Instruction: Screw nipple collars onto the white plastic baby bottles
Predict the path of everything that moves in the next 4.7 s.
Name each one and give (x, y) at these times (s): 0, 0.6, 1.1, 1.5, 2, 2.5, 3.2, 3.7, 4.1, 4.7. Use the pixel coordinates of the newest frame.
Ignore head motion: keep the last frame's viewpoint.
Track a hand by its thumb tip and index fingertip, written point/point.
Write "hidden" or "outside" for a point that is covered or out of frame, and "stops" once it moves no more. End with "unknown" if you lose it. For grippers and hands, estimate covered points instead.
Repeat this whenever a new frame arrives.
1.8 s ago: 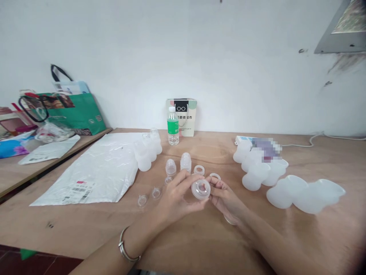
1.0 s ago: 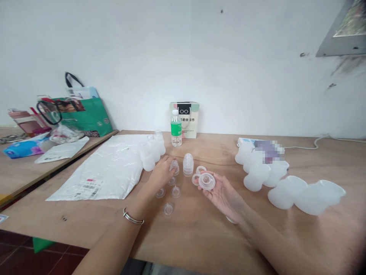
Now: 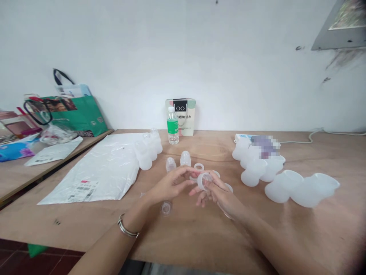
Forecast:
collar with clear nipple: (204, 182) (203, 186) (205, 189) (208, 183) (199, 177) (195, 173) (190, 177) (186, 179) (187, 179) (187, 176)
white plastic baby bottle: (254, 173) (254, 173) (254, 173) (254, 173) (254, 173) (235, 172) (201, 188) (202, 188) stops
left hand: (195, 183)/(203, 174) (196, 187)/(194, 179) (195, 189)/(193, 184) (196, 180)/(201, 170) (196, 177)/(199, 172) (194, 177)/(193, 164) (192, 184)/(192, 170) (189, 187)/(190, 175) (189, 183)/(191, 174) (187, 187)/(191, 165)
right hand: (202, 179)/(199, 178) (195, 194)/(196, 182) (195, 197)/(196, 188) (196, 191)/(197, 170) (257, 163)/(263, 159) (239, 167)/(240, 168) (196, 198)/(198, 180) (203, 195)/(199, 178) (200, 197)/(198, 181) (202, 193)/(200, 176)

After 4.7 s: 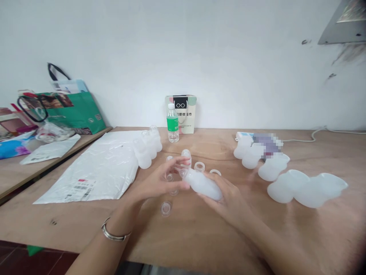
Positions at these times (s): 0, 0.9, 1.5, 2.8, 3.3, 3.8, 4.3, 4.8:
collar with clear nipple: (188, 176) (192, 172) (191, 170) (197, 170) (192, 174) (198, 171) (157, 144) (134, 158)
white plastic baby bottle: (205, 186) (207, 186) (205, 191) (206, 197) (203, 198) (208, 198) (175, 159) (139, 171)
clear dome cap: (170, 160) (170, 160) (170, 160) (167, 153) (187, 164) (195, 162) (150, 137) (132, 152)
left hand: (189, 187)/(192, 164) (194, 179)/(193, 171) (193, 176)/(196, 170) (167, 154)/(165, 148) (185, 164)/(186, 154) (205, 188)/(197, 153) (176, 167)/(149, 130) (144, 167)/(127, 146)
right hand: (204, 193)/(201, 175) (201, 192)/(201, 176) (205, 188)/(200, 183) (204, 192)/(197, 192) (198, 198)/(195, 193) (204, 192)/(199, 193) (207, 195)/(202, 173) (225, 178)/(220, 174)

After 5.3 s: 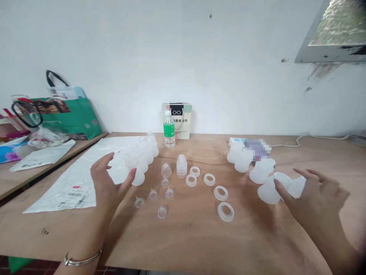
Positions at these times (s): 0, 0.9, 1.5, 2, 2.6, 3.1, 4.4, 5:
white plastic baby bottle: (273, 189) (210, 177) (206, 182) (202, 186) (198, 180) stops
white collar ring: (226, 212) (226, 212) (226, 212) (226, 212) (225, 209) (188, 169) (197, 202) (193, 201)
clear silicone nipple: (169, 194) (170, 194) (186, 174) (181, 174) (178, 170) (168, 167) (201, 200) (198, 199)
left hand: (139, 171)/(117, 153) (166, 196)/(170, 197) (187, 178)/(189, 171) (183, 178)/(183, 173) (181, 175)/(183, 166) (170, 171)/(170, 164) (203, 213)/(206, 192) (199, 214)/(206, 188)

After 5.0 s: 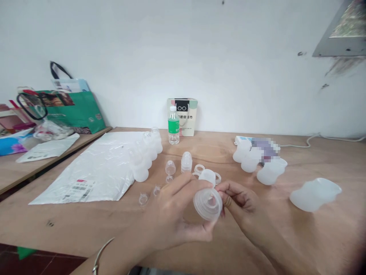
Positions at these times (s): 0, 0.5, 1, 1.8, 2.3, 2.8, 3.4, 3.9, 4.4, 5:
white plastic baby bottle: (207, 179) (206, 186) (212, 183) (211, 188) (214, 189) (214, 201) (213, 198) (213, 207) (210, 194) (209, 199)
clear dome cap: (170, 167) (170, 167) (170, 167) (170, 167) (170, 167) (170, 167) (170, 167) (170, 167) (172, 161) (194, 168)
white collar ring: (208, 203) (202, 164) (199, 169) (196, 175) (199, 174) (197, 178) (195, 175) (199, 180) (201, 173) (198, 176)
clear silicone nipple: (211, 201) (201, 158) (194, 164) (190, 169) (194, 167) (192, 172) (189, 169) (194, 173) (199, 165) (194, 169)
left hand: (209, 215)/(218, 189) (204, 171)/(198, 158) (204, 178)/(202, 162) (199, 192)/(194, 150) (196, 177)/(193, 157) (203, 185)/(199, 175) (197, 180)/(197, 171) (198, 181)/(200, 174) (173, 160)/(173, 154) (202, 189)/(199, 158)
right hand: (216, 192)/(216, 202) (205, 192)/(210, 176) (206, 191)/(206, 176) (207, 197)/(204, 179) (208, 195)/(205, 178) (212, 193)/(200, 198) (216, 185)/(205, 201) (211, 201)/(203, 207) (205, 193)/(199, 182) (202, 200)/(199, 194)

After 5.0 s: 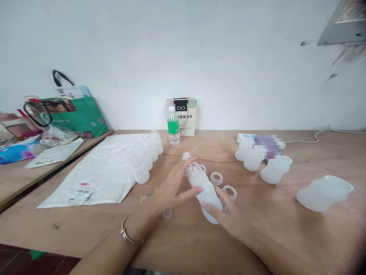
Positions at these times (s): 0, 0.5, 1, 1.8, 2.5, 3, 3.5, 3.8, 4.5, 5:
white plastic baby bottle: (209, 200) (210, 205) (181, 164) (172, 146) stops
clear dome cap: (192, 170) (194, 175) (146, 161) (170, 134) stops
white collar ring: (197, 177) (198, 183) (158, 162) (171, 138) stops
white collar ring: (196, 179) (196, 179) (196, 179) (196, 179) (197, 180) (201, 173) (201, 177) (201, 177) (198, 184) (200, 185)
clear silicone nipple: (193, 170) (194, 176) (149, 161) hidden hidden hidden hidden hidden hidden hidden
clear silicone nipple: (171, 180) (171, 180) (171, 180) (171, 180) (175, 173) (178, 169) (199, 176) (200, 177) (200, 183) (201, 184)
left hand: (201, 190)/(196, 159) (214, 212)/(199, 166) (186, 173)/(147, 143) (177, 142)/(165, 125) (174, 187)/(175, 178) (174, 171)/(188, 164) (194, 180)/(203, 176) (201, 190)/(204, 178) (203, 192)/(202, 176) (204, 193)/(201, 176)
right hand: (202, 202)/(199, 195) (203, 214)/(198, 198) (205, 206)/(211, 176) (206, 200)/(204, 184) (202, 188)/(196, 179) (202, 177)/(202, 180) (208, 175)/(205, 173) (208, 174)/(200, 172) (205, 180)/(207, 186) (207, 179)/(207, 183)

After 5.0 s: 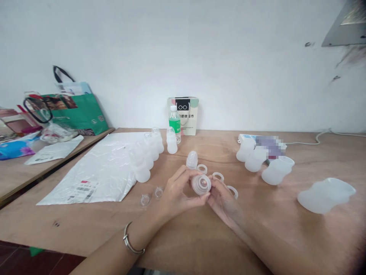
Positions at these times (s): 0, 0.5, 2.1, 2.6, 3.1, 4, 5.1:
white plastic baby bottle: (325, 196) (325, 196) (325, 196) (325, 196) (284, 189) (215, 187) (216, 188)
clear dome cap: (192, 157) (192, 157) (208, 185) (198, 177) (190, 171) (182, 177) (187, 172)
white collar ring: (201, 184) (206, 180) (215, 185) (208, 177) (201, 171) (194, 180) (197, 178)
clear silicone nipple: (203, 183) (209, 175) (208, 184) (199, 176) (192, 171) (185, 177) (189, 174)
left hand: (205, 192)/(204, 176) (193, 163)/(194, 151) (208, 192)/(213, 177) (203, 185)/(202, 169) (196, 178)/(194, 160) (191, 181)/(191, 174) (192, 183)/(195, 174)
right hand: (208, 178)/(208, 182) (205, 179)/(204, 173) (218, 173)/(204, 168) unknown

